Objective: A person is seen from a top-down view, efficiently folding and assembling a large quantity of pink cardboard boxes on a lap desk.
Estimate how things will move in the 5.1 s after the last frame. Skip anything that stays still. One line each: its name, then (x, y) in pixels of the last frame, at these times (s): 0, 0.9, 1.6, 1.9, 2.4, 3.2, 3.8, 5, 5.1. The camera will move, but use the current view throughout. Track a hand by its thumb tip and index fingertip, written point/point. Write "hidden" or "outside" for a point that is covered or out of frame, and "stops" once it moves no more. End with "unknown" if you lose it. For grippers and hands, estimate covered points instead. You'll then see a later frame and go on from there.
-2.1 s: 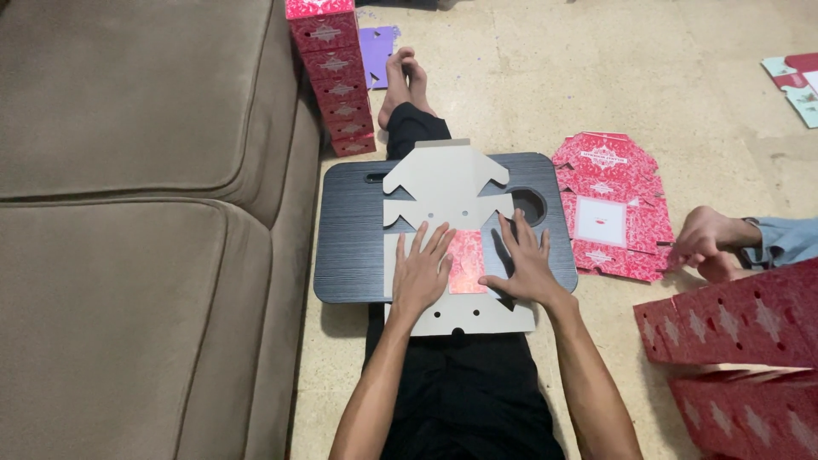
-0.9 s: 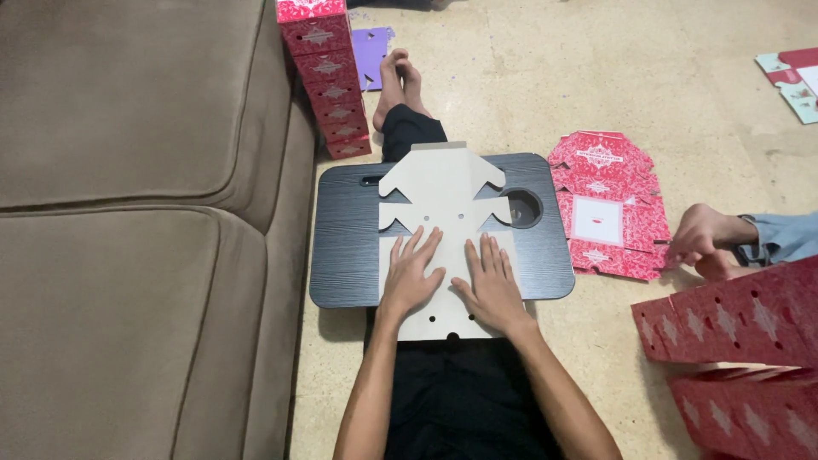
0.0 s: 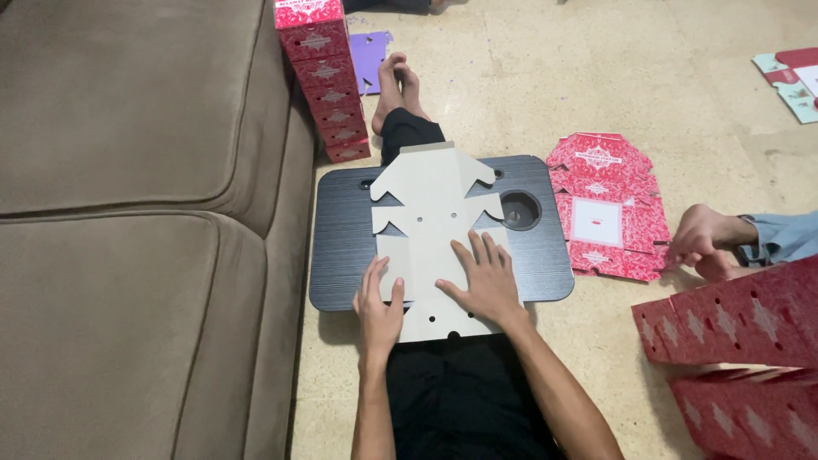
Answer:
left hand: (399, 279)/(388, 259) (432, 267)/(439, 252) (431, 290)/(431, 251) (425, 272)/(427, 244) (429, 300)/(427, 244) (429, 302)/(430, 251) (425, 274)/(430, 250) (421, 351)/(426, 294) (423, 346)/(429, 293)
right hand: (434, 281)/(454, 244) (442, 277)/(444, 253) (442, 277)/(443, 251) (440, 276)/(442, 251) (438, 277)/(441, 251) (439, 277)/(443, 251) (441, 276)/(442, 251) (465, 274)/(456, 256) (468, 278)/(461, 258)

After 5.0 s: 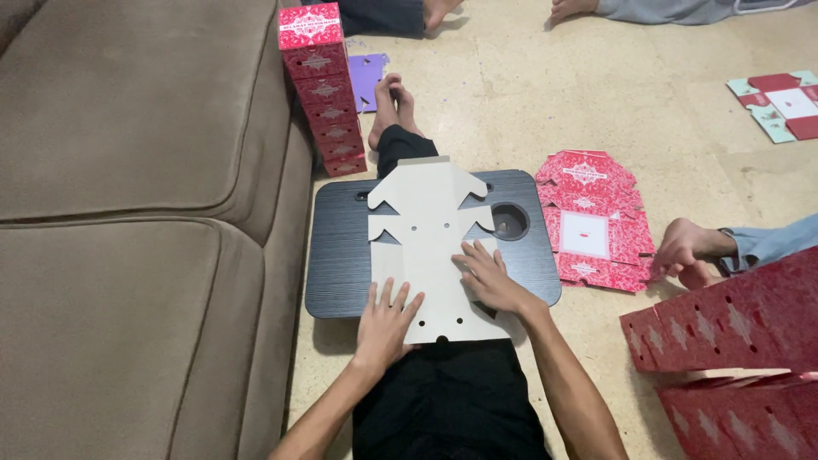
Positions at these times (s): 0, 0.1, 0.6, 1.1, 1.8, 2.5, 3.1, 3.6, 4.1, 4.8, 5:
left hand: (417, 352)/(423, 296) (419, 347)/(425, 295) (422, 302)/(441, 259) (432, 291)/(430, 263) (426, 296)/(427, 262) (437, 291)/(413, 249) (422, 295)/(416, 257) (433, 296)/(420, 257) stops
right hand: (460, 275)/(451, 258) (464, 278)/(457, 260) (461, 288)/(439, 266) (426, 296)/(441, 248) (444, 299)/(471, 232) (456, 290)/(476, 241) (469, 287)/(485, 243) (457, 291)/(485, 238) (467, 289)/(482, 244) (457, 291)/(480, 241) (458, 291)/(478, 244)

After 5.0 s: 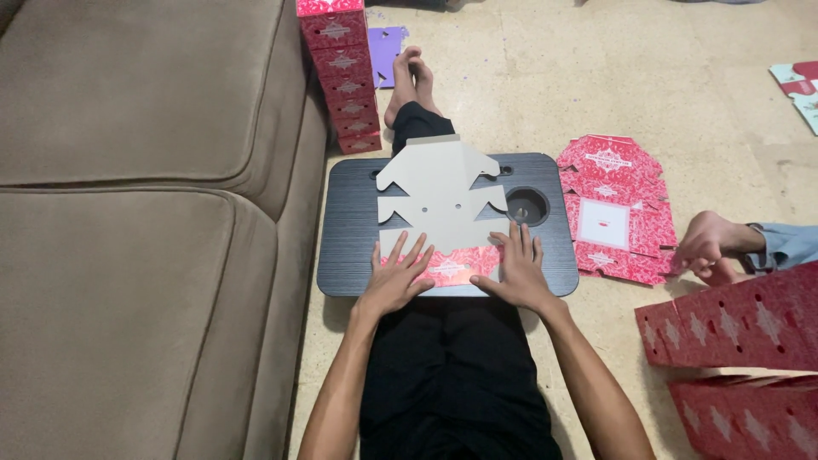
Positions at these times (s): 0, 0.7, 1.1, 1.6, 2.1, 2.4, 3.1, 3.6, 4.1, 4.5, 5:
flat pink cardboard box blank with pale inside: (442, 221) (443, 221) (443, 221) (445, 222) (444, 221) (444, 222) (445, 225) (466, 228) (458, 226) (479, 235) (485, 245)
left hand: (437, 283)/(435, 248) (428, 289)/(433, 250) (433, 287)/(438, 250) (443, 284)/(440, 251) (435, 284)/(439, 251) (431, 281)/(437, 250) (447, 287)/(438, 256) (418, 290)/(420, 298) (382, 286)/(402, 256) (425, 323)/(425, 299) (404, 295)/(411, 286)
right hand: (469, 281)/(492, 234) (482, 285)/(493, 238) (467, 273)/(494, 236) (467, 281)/(492, 237) (474, 284)/(490, 239) (476, 285)/(490, 240) (486, 269)/(506, 248) (508, 259)/(516, 240) (471, 290)/(476, 261) (456, 301)/(471, 271) (430, 288)/(445, 262)

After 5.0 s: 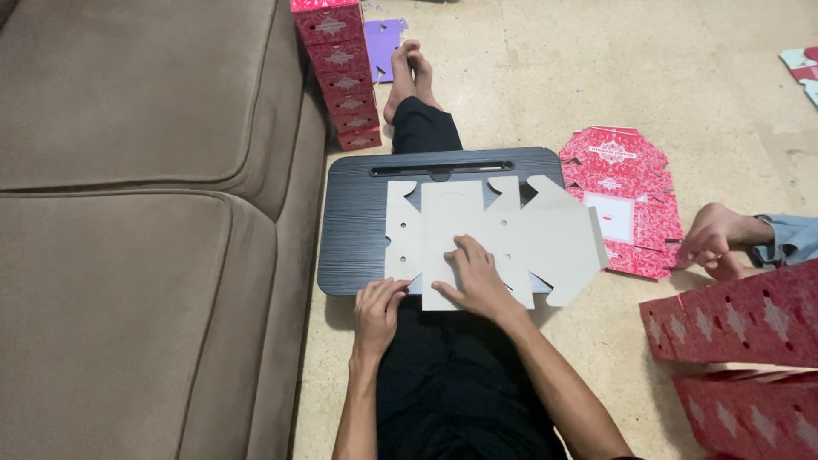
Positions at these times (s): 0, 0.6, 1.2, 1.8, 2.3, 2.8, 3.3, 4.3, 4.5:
left hand: (405, 293)/(412, 283) (417, 285)/(407, 280) (413, 251)/(396, 251) (401, 257)/(405, 249) (401, 265)/(403, 256) (401, 275)/(403, 258) (393, 264)/(400, 254) (398, 273)/(400, 255) (397, 271)/(400, 254)
right hand: (431, 285)/(446, 258) (444, 269)/(431, 254) (427, 261)/(438, 262) (433, 259)/(432, 250) (407, 256)/(424, 237) (404, 272)/(419, 223) (404, 267)/(418, 224) (414, 275)/(416, 226) (417, 274)/(419, 227)

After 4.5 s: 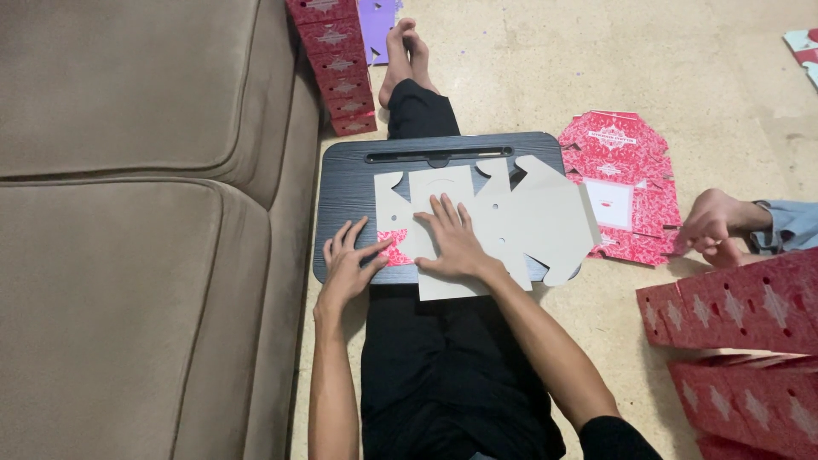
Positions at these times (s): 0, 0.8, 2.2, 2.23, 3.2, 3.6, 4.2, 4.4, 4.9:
left hand: (391, 260)/(394, 243) (390, 256)/(373, 218) (397, 219)/(391, 222) (396, 220)/(393, 222) (389, 224)/(387, 199) (387, 224)/(387, 200) (394, 222)/(376, 193) stops
right hand: (411, 263)/(413, 215) (409, 257)/(414, 215) (399, 259)/(413, 214) (399, 259)/(413, 214) (393, 199)/(419, 175) (394, 199)/(420, 172) (405, 194)/(425, 172) (393, 200)/(424, 168) (407, 203)/(421, 173)

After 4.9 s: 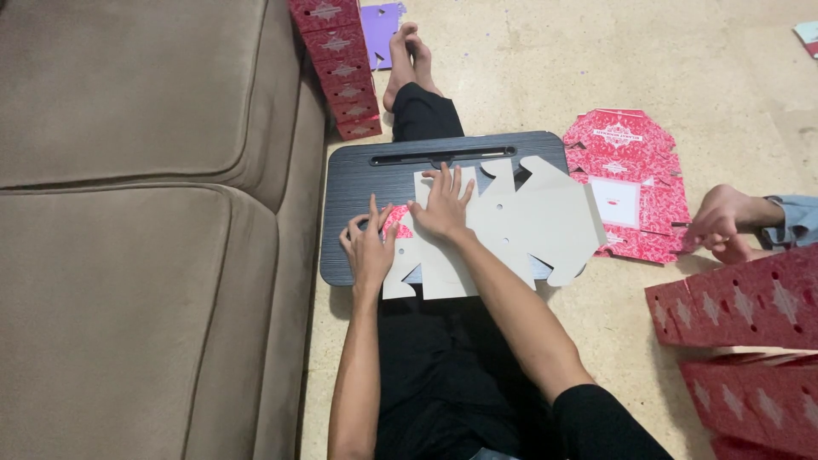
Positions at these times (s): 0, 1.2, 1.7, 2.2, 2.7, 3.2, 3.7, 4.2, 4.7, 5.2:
left hand: (395, 226)/(375, 196) (401, 228)/(391, 218) (399, 227)/(391, 216) (397, 226)/(391, 217) (394, 227)/(391, 212) (392, 227)/(392, 211) (396, 226)/(392, 215) (396, 226)/(392, 214) (395, 224)/(389, 217) (392, 223)/(387, 220)

